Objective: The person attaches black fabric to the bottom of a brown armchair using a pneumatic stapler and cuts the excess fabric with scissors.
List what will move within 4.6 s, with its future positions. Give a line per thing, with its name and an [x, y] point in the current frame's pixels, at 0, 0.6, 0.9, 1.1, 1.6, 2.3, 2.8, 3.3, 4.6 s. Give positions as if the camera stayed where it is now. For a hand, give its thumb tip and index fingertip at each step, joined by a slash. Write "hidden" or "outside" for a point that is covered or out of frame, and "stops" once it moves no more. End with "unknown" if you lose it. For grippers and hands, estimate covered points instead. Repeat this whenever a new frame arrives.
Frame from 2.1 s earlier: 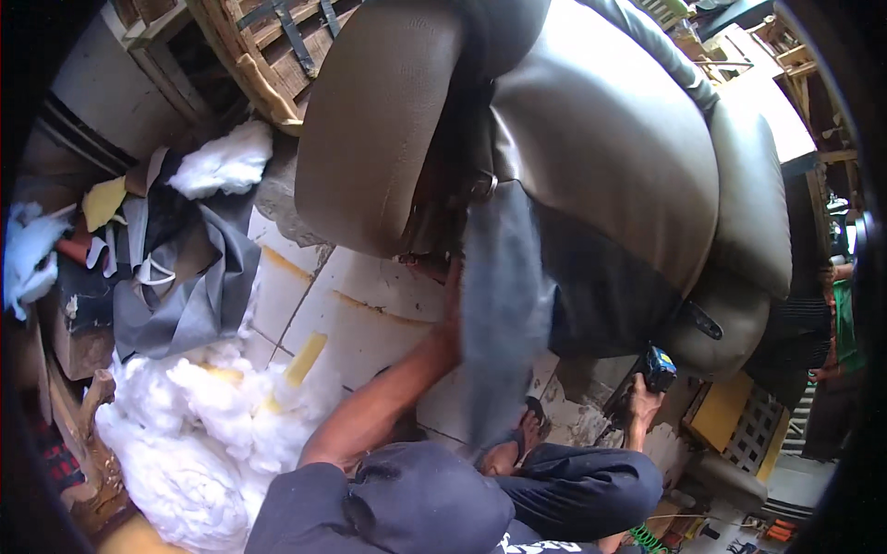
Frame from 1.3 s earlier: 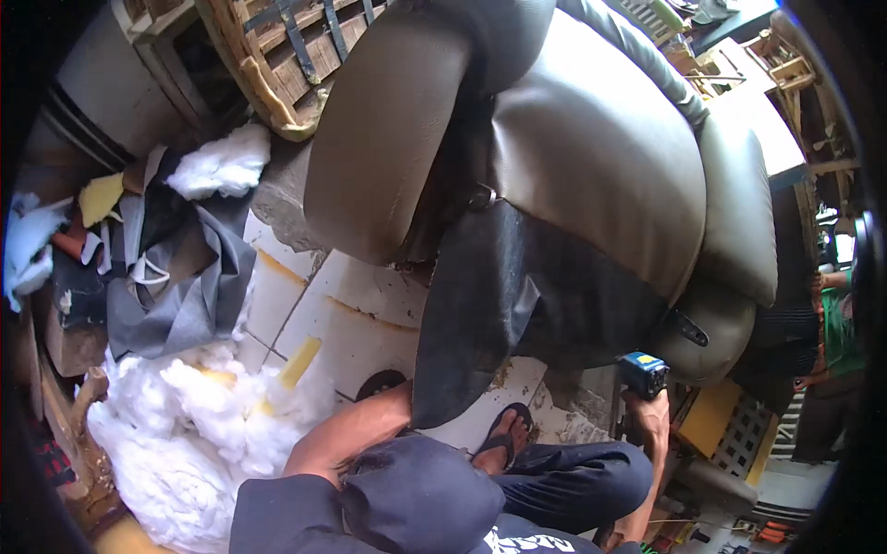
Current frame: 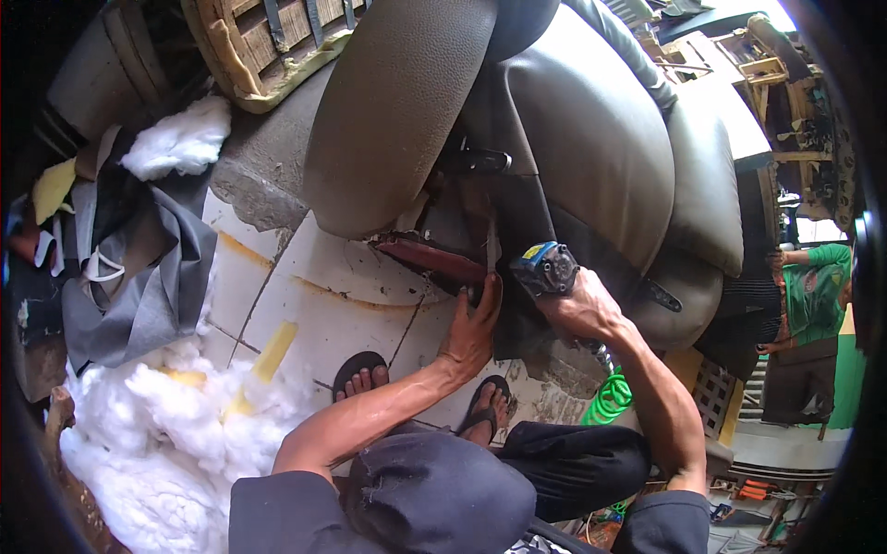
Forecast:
blue pneumatic stapler: [545, 273] [528, 274] [537, 265] [536, 270] [534, 275] [529, 277] [666, 348] [558, 302] [536, 290]
black fabric flap: [538, 242] [531, 237] [537, 228] [539, 232] [545, 236] [539, 238] [570, 281] [557, 230] [574, 239]
left hand: [489, 331]/[494, 296] [493, 339]/[499, 306] [496, 332]/[497, 298] [495, 334]/[497, 301] [492, 342]/[496, 307] [491, 338]/[493, 304] [555, 270]/[576, 257] [512, 292]/[495, 309] [483, 219]/[465, 223]
right hand: [545, 296]/[552, 297] [531, 303]/[535, 298] [528, 286]/[533, 282] [534, 297]/[533, 286] [534, 301]/[532, 291] [525, 299]/[524, 287] [631, 372]/[634, 339] [549, 317]/[546, 318] [528, 306]/[523, 306]

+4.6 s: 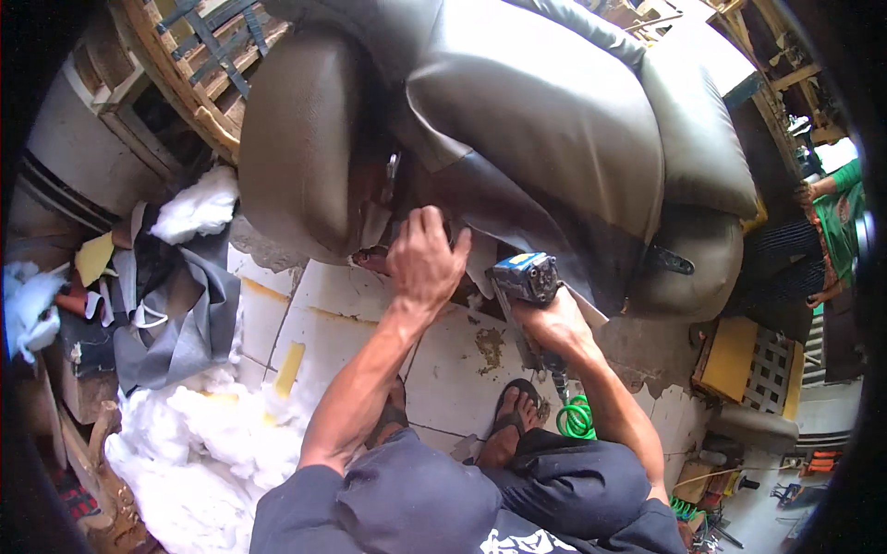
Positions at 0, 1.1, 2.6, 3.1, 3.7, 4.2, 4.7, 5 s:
blue pneumatic stapler: [524, 284] [525, 269] [438, 256] [445, 249] [460, 250] [472, 264] [485, 264] [483, 270]
left hand: [453, 225]/[436, 232] [357, 321]/[347, 330] [402, 265]/[395, 274] stops
right hand: [514, 301]/[517, 303] [516, 290]/[526, 292] [446, 290]/[451, 305] [448, 283]/[459, 299] [460, 289]/[471, 297] [471, 297]/[480, 304] [479, 298]/[486, 306] [475, 303]/[486, 310]

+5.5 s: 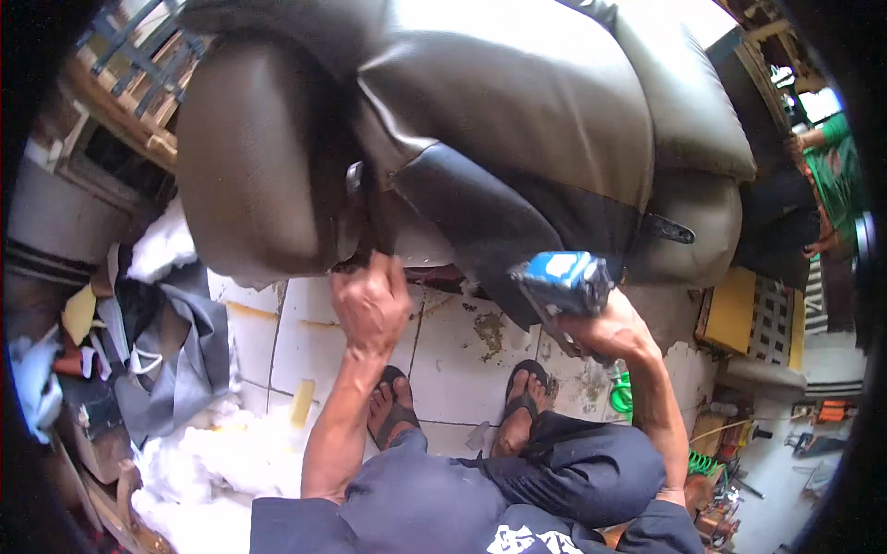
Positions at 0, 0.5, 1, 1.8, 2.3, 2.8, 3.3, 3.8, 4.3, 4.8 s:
blue pneumatic stapler: [563, 285] [572, 387] [575, 381] [586, 388] [589, 386] stops
black fabric flap: [520, 229] [580, 220] [622, 249] [727, 296] [548, 238] [547, 242] [531, 243] [520, 240] [534, 235] [540, 232]
left hand: [404, 264]/[394, 274] [547, 250]/[602, 230] [538, 282]/[553, 276] [557, 371]/[551, 337] [344, 234]/[306, 229] [364, 242]/[362, 261] [437, 232]/[434, 243] [372, 251]/[369, 260] [360, 250]/[352, 257] [354, 263]/[345, 265]
right hand: [555, 323]/[555, 307] [558, 403]/[561, 401] [552, 389]/[555, 387] [561, 401]/[582, 387] [576, 360]/[582, 350] [528, 237]/[524, 199] [422, 185]/[399, 154] [396, 231]/[375, 177] [406, 289]/[388, 242] [605, 306]/[615, 304]

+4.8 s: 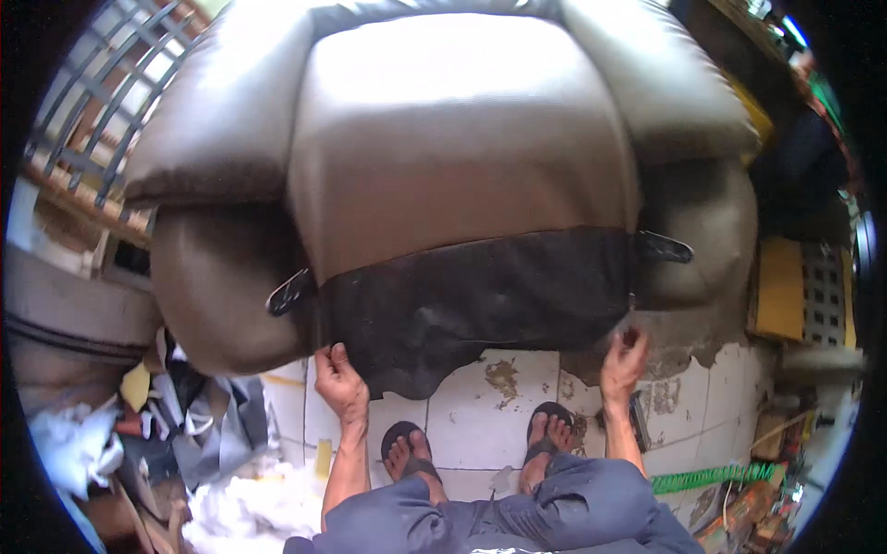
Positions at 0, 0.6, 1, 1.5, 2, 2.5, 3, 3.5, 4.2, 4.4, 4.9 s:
blue pneumatic stapler: [638, 420] [638, 420] [617, 393] [613, 361] [428, 353] [370, 373] [378, 367] [365, 350] [345, 354] [364, 371] [353, 370]
black fabric flap: [474, 301] [462, 307] [432, 322] [435, 320] [436, 301] [459, 309] [443, 309] [448, 315] [450, 308] [442, 314] [462, 311]
left hand: [336, 343]/[334, 343] [344, 363]/[345, 369] [348, 367]/[345, 373] [358, 358]/[356, 360] [350, 357]/[353, 365] [360, 369]/[357, 371] [360, 370]/[354, 364] [357, 365]/[355, 346] [354, 366]/[348, 362] [348, 364]/[344, 361] [358, 364]/[354, 350]
right hand: [617, 336]/[630, 330] [606, 429]/[620, 418] [609, 426]/[619, 414] [615, 402]/[619, 386] [442, 396]/[450, 379] [375, 402]/[377, 398] [380, 401]/[376, 382] [369, 380]/[373, 372] [356, 384]/[371, 386] [373, 406]/[378, 394] [356, 392]/[366, 397]

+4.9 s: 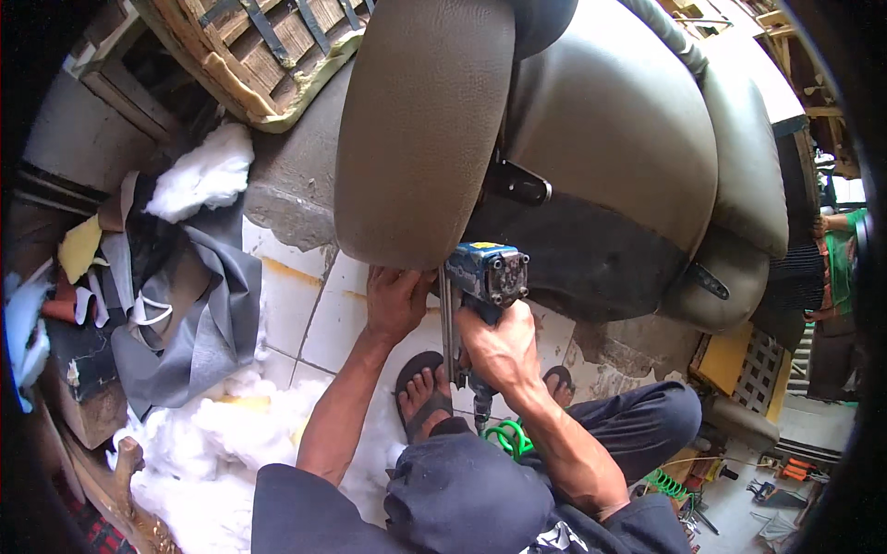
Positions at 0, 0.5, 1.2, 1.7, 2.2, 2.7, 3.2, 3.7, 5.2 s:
blue pneumatic stapler: [485, 283] [616, 305] [603, 361] [615, 392] [615, 392] [615, 392] [615, 392] [615, 392] [591, 336]
black fabric flap: [575, 259] [561, 245] [547, 245] [563, 245] [545, 263] [562, 274] [548, 275] [516, 279] [510, 276]
left hand: [428, 275]/[432, 259] [433, 263]/[430, 255] [409, 275]/[396, 275] [544, 315]/[561, 309] [560, 383]/[575, 386] [556, 377]/[590, 377] [553, 369]/[560, 350] [545, 351]/[534, 340] [537, 337]/[548, 333]
right hand: [468, 308]/[466, 317] [591, 337]/[590, 321] [601, 379]/[611, 369] [603, 316]/[610, 303] [603, 344]/[596, 331] [630, 383]/[607, 347] [603, 382]/[595, 361] [576, 362]/[573, 353] [586, 351]/[587, 356]

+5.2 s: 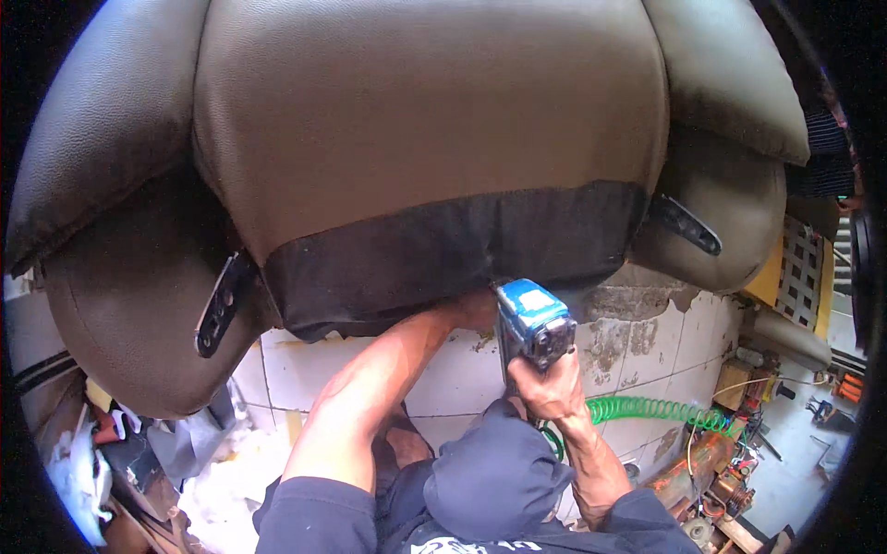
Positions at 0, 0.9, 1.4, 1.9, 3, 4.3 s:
blue pneumatic stapler: [534, 325] [564, 341] [601, 365] [617, 365] [615, 313] [586, 335]
black fabric flap: [450, 256] [470, 232] [455, 223] [443, 229] [451, 263] [457, 279]
left hand: [501, 316]/[514, 306] [509, 306]/[524, 291] [564, 317]/[585, 302] [563, 305]/[575, 296] [569, 316]/[577, 306] [570, 331]/[576, 321]
right hand: [515, 357]/[522, 361] [540, 381]/[544, 363] [585, 394]/[585, 388] [601, 391]/[607, 373] [604, 334]/[603, 327] [561, 362]/[565, 346]

